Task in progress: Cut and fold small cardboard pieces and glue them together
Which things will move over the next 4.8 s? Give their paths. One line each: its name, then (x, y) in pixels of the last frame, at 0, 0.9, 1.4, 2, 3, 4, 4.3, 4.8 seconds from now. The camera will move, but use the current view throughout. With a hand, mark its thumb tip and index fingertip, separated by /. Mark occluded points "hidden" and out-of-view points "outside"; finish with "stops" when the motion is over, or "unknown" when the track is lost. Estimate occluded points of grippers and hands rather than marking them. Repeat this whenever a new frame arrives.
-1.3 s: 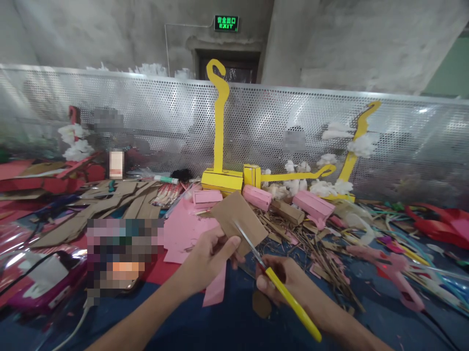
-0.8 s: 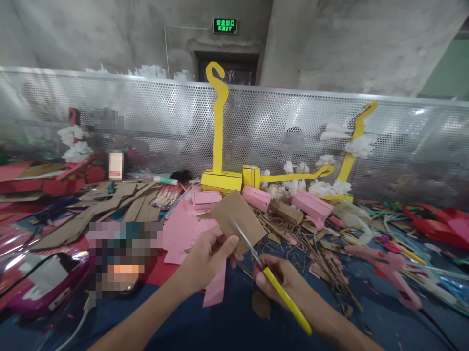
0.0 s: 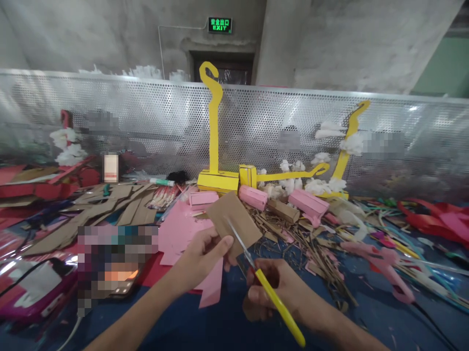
scissors with yellow and red handles: (258, 273) (250, 286) (259, 277) (259, 275) (253, 262) (253, 260) (262, 262) (272, 242)
flat brown cardboard sheet: (233, 222) (223, 240) (231, 227) (231, 225) (229, 223) (228, 223) (199, 204) (217, 230)
left hand: (235, 236)/(233, 252) (221, 253)/(222, 274) (229, 243)/(230, 266) (229, 238)/(229, 260) (209, 215)/(211, 223) (211, 216)/(212, 224) (185, 201)/(184, 209) (208, 211)/(205, 214)
right hand: (246, 296)/(255, 289) (251, 282)/(253, 254) (255, 281)/(249, 266) (262, 285)/(249, 270) (260, 272)/(250, 257) (261, 265)/(249, 248) (271, 268)/(257, 256) (265, 249)/(277, 243)

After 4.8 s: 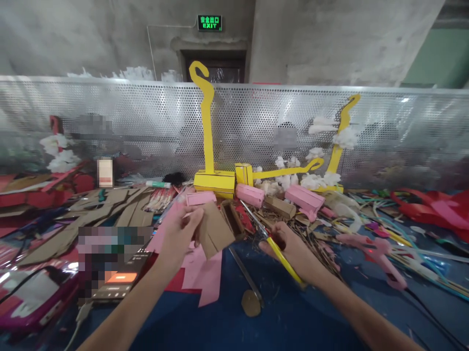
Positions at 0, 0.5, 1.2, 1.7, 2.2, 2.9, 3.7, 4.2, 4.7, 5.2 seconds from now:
scissors with yellow and red handles: (269, 238) (277, 231) (286, 240) (283, 276) (283, 282) (279, 275) (255, 269) (256, 271) (253, 269) (253, 269)
flat brown cardboard sheet: (213, 229) (210, 238) (211, 238) (224, 263) (226, 271) (225, 253) (224, 218) (230, 223) stops
left hand: (204, 211)/(202, 214) (208, 215)/(207, 214) (207, 214)/(207, 211) (221, 230)/(223, 230) (226, 233)/(224, 235) (214, 219)/(218, 224) (225, 230)/(227, 251) (232, 237)/(233, 261) (231, 236)/(232, 264) (229, 235)/(230, 264)
right hand: (262, 246)/(274, 239) (277, 236)/(286, 223) (281, 251)/(279, 247) (289, 295)/(288, 293) (306, 309)/(288, 301) (280, 299)/(280, 293) (245, 291)/(250, 277) (250, 324)/(242, 281) (248, 298)/(247, 278) (244, 295)/(243, 278)

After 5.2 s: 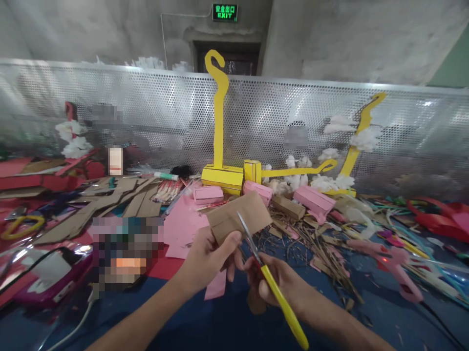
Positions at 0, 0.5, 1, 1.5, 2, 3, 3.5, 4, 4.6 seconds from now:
left hand: (240, 232)/(239, 260) (244, 235)/(241, 266) (242, 231)/(240, 250) (237, 227)/(239, 244) (246, 234)/(243, 265) (242, 233)/(241, 257) stops
right hand: (255, 294)/(251, 275) (255, 298)/(253, 281) (254, 292)/(252, 280) (247, 283)/(253, 255) (250, 293)/(247, 271) (244, 285)/(251, 277) (247, 275)/(249, 273) (256, 285)/(253, 280) (244, 284)/(251, 285)

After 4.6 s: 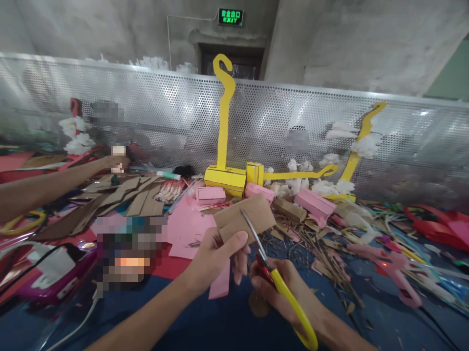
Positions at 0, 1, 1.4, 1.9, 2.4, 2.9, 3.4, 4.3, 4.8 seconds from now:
scissors with yellow and red handles: (271, 270) (278, 260) (261, 269) (242, 272) (252, 270) (251, 278) (255, 274) stops
flat brown cardboard sheet: (243, 221) (215, 211) (214, 211) (199, 199) (193, 187) (200, 240) (201, 228) stops
small cardboard rectangle: hidden hidden hidden hidden (222, 236) (213, 223) (236, 227) (279, 233) (283, 230)
open brown cardboard box: hidden hidden (249, 217) (249, 217) (249, 217) (249, 217) (249, 217) (248, 214) (238, 236)
left hand: (247, 232)/(247, 255) (217, 206)/(223, 213) (220, 213)/(223, 221) (209, 201)/(207, 221) (204, 189)/(208, 209) (214, 199)/(216, 202) unknown
right hand: (249, 284)/(255, 285) (267, 273)/(263, 262) (257, 288)/(257, 275) (251, 298)/(252, 281) (264, 290)/(253, 265) (261, 298)/(251, 269) (270, 255)/(264, 234) (284, 234)/(283, 237) (284, 236)/(282, 234)

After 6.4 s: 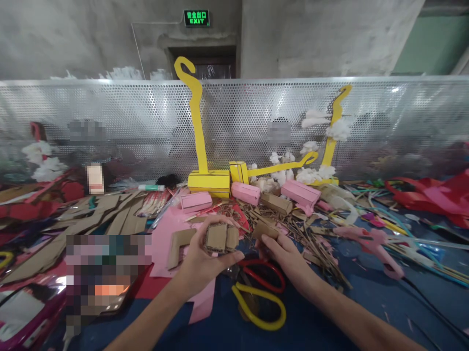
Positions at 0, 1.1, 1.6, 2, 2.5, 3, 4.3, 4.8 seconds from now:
small cardboard rectangle: (265, 231) (257, 259) (256, 259) (257, 258) hidden hidden (303, 261) (303, 261)
open brown cardboard box: (221, 238) (241, 293) (238, 295) (240, 296) (254, 299) (239, 301) (237, 270) (237, 262)
left hand: (243, 252)/(230, 227) (255, 257)/(252, 256) (254, 257)/(249, 248) (253, 258)/(250, 245) (257, 263)/(256, 254) (259, 274)/(255, 259) (227, 232)/(248, 248) (228, 229)/(252, 249)
right hand: (261, 234)/(259, 247) (265, 252)/(264, 259) (263, 254)/(260, 258) (262, 253)/(259, 255) (266, 250)/(260, 254) (262, 266)/(270, 274) (255, 260)/(257, 268) (255, 261)/(250, 263)

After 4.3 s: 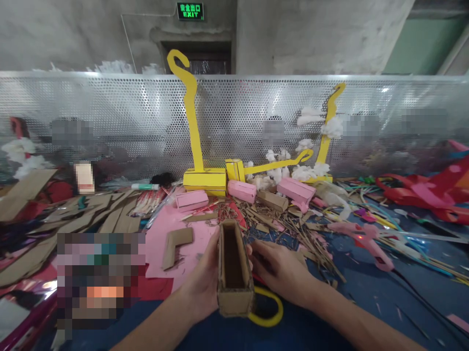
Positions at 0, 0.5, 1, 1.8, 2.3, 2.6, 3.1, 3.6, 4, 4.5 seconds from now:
small cardboard rectangle: (299, 257) (299, 257) (299, 257) (299, 257) (299, 257) (299, 257) (299, 257) (299, 257) (295, 264) (280, 226)
open brown cardboard box: (234, 269) (235, 261) (236, 258) (241, 255) (239, 257) (239, 258) (234, 254) (234, 244) (216, 225) (222, 238)
left hand: (224, 230)/(245, 246) (225, 227)/(249, 246) (225, 231)/(246, 243) (225, 232)/(241, 239) (226, 233)/(243, 242) (227, 233)/(243, 244) (226, 231)/(243, 239) (216, 225)/(227, 227) (200, 214)/(207, 212) (216, 220)/(219, 222)
right hand: (252, 258)/(254, 266) (252, 259)/(247, 261) (253, 261)/(248, 264) (253, 264)/(247, 267) (255, 265)/(249, 271) (255, 264)/(250, 271) (251, 265)/(248, 271) (254, 255)/(251, 260) (287, 253)/(279, 236) (283, 223)/(282, 223)

